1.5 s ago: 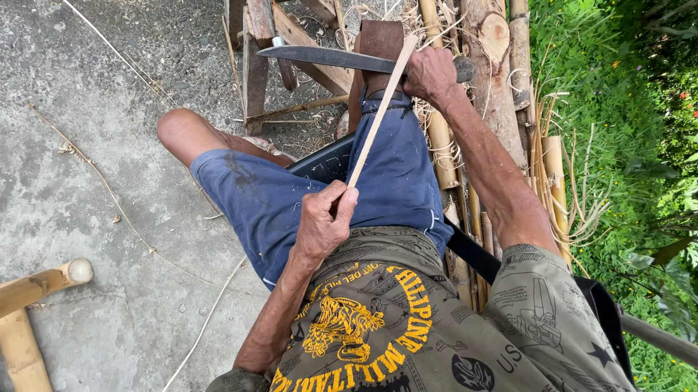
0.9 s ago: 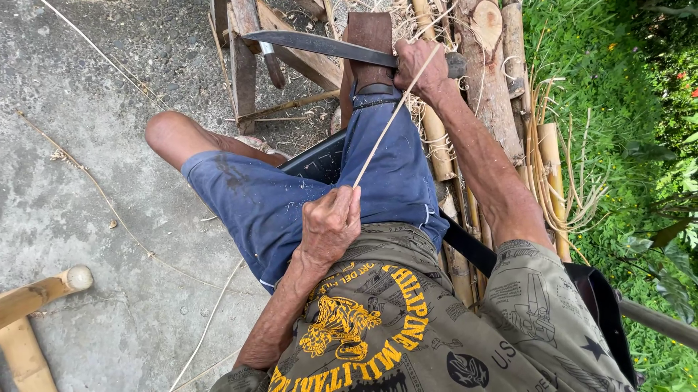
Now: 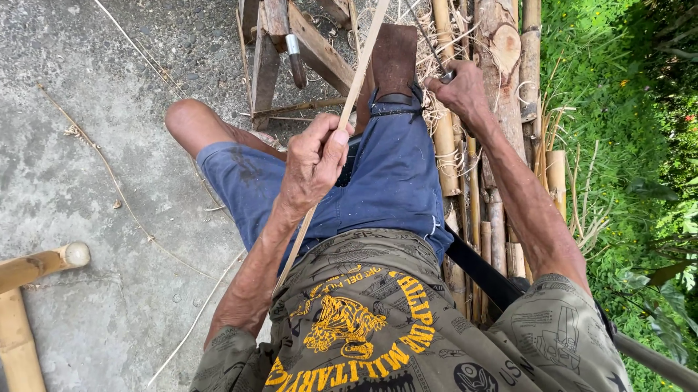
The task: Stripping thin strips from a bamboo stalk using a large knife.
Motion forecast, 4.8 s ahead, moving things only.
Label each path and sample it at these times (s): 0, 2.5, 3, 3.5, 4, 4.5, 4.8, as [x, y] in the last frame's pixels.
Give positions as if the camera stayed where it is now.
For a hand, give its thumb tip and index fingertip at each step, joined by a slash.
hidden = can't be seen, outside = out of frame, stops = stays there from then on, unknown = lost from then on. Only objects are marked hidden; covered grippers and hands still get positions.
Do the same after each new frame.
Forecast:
large knife with dark handle: [431, 46] [570, 83] [523, 87] [471, 21] [634, 2] [421, 5] outside
long thin bamboo strip: [351, 103] [661, 16] [482, 18] [425, 79] [471, 75] [388, 100] [377, 108]
left hand: [341, 131]/[348, 134] [593, 50]/[624, 37] [465, 40]/[472, 39] [399, 115]/[404, 117] [415, 128]/[415, 127] [374, 147]/[378, 156] [352, 190]/[356, 196]
right hand: [430, 83]/[441, 82] [442, 157]/[430, 159] [455, 90]/[448, 99] [451, 7]/[447, 14] outside [397, 35]/[400, 36] [410, 12]/[422, 9]

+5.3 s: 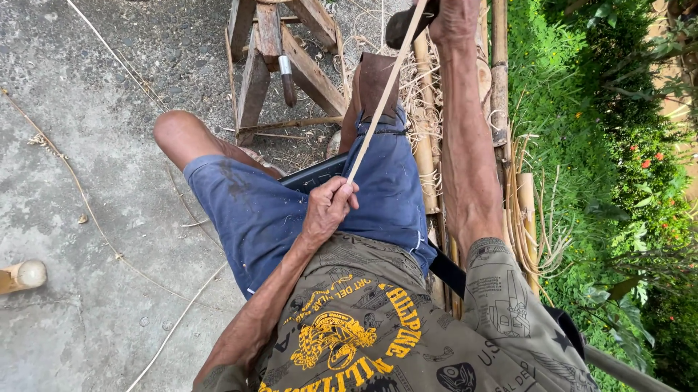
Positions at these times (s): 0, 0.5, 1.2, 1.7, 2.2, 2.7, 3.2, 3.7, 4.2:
large knife with dark handle: [409, 22] [439, 39] [437, 50] [406, 70] [403, 56] [399, 69] [396, 71] [392, 72] [389, 78]
long thin bamboo strip: [382, 103] [394, 73] [409, 79] [417, 62] [414, 62] [410, 66] [406, 89] [402, 98] [393, 116]
left hand: [352, 188]/[358, 193] [381, 113]/[388, 121] [400, 108]/[403, 117] [409, 91]/[410, 100] [410, 88]/[408, 102] [405, 96]/[405, 109] [401, 118]/[400, 129] [391, 145]/[389, 156] [373, 183]/[373, 190]
right hand: outside/[425, 2] [427, 45]/[433, 50] [451, 81]/[453, 62] [437, 95]/[440, 84] [435, 96]/[439, 85] [431, 95]/[434, 83] [424, 96]/[433, 85] [422, 96]/[433, 88] [415, 97]/[433, 88]

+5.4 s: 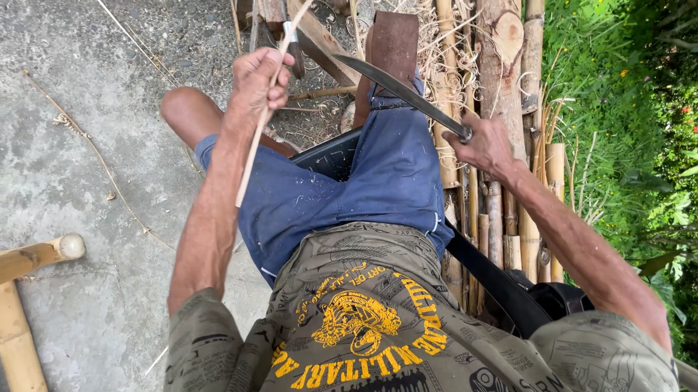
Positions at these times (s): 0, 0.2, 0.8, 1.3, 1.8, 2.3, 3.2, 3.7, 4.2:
large knife with dark handle: [420, 103] [395, 155] [340, 211] [312, 230] stops
long thin bamboo strip: [273, 82] [256, 80] [357, 137] [376, 143] [365, 139] [376, 141] [384, 152] [348, 121] [381, 123]
left hand: [280, 55]/[293, 65] [269, 45]/[284, 61] [337, 179]/[342, 178] [359, 184]/[362, 181] [372, 125]/[381, 115] [360, 171]/[373, 143] [376, 177]/[396, 128] [359, 122]/[368, 111] [383, 128]/[394, 121]
right hand: [449, 135]/[460, 138] [420, 171]/[442, 161] [354, 206]/[367, 183] [396, 94]/[396, 78] [382, 101]/[383, 101] [407, 81]/[397, 111] [436, 67]/[417, 99] [364, 112]/[366, 92] [384, 95]/[386, 94]

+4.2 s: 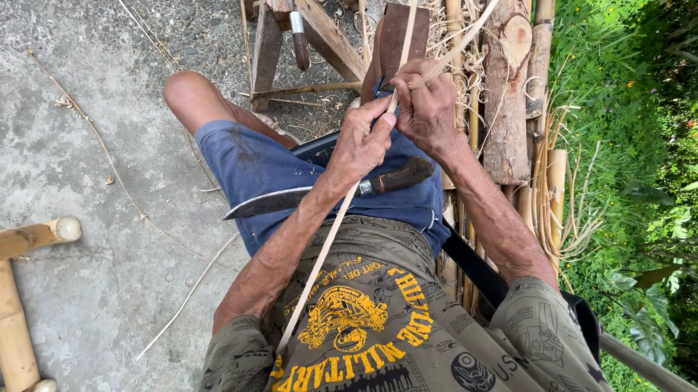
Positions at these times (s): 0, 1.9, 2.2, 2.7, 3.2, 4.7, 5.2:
long thin bamboo strip: [390, 109] hidden hidden hidden hidden [329, 116] [392, 170]
left hand: [393, 114]/[404, 108] [302, 25]/outside unknown

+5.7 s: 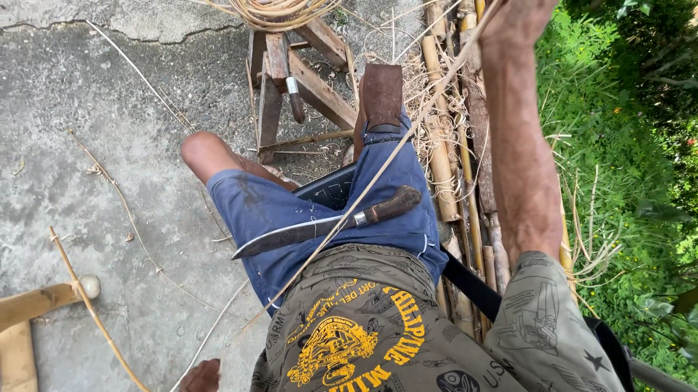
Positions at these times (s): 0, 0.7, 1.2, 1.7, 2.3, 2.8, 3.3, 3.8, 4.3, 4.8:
long thin bamboo strip: [398, 147] [391, 113] [410, 91] [402, 76] [391, 88] [397, 88] [330, 125] [290, 157] [312, 115] [309, 119]
left hand: [216, 366]/[219, 363] outside outside outside outside outside [263, 14]/[263, 29] outside/[269, 5] [314, 86]/[329, 82] [289, 49]/[303, 40]
right hand: outside [420, 62]/[399, 80] [462, 3]/outside [480, 47]/[454, 55] [434, 27]/[410, 31] [448, 28]/[420, 56] [452, 154]/[441, 174] [430, 68]/[399, 80] [360, 25]/[346, 18] [332, 61]/[320, 67]

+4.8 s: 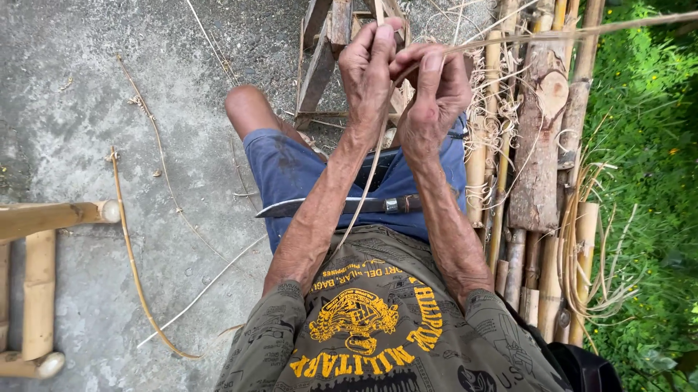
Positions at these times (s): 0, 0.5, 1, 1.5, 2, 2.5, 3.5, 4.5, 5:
long thin bamboo strip: [386, 109] [377, 121] [368, 127] [343, 124] [357, 120] [377, 106] [380, 110] [371, 117] [328, 132]
left hand: [385, 33]/[400, 27] [371, 30]/[388, 26] [361, 39]/[376, 34] [323, 26]/[338, 25] [339, 13]/[353, 29] [383, 40]/[406, 51] [391, 12]/[403, 24] [372, 27]/[375, 42] unknown
right hand: [433, 56]/[417, 60] [465, 90]/[434, 95] [448, 109]/[423, 126] [418, 127]/[401, 145] [394, 100]/[381, 101] [415, 85]/[398, 78] [406, 79]/[398, 84] [426, 81]/[408, 81] [447, 149]/[421, 143]

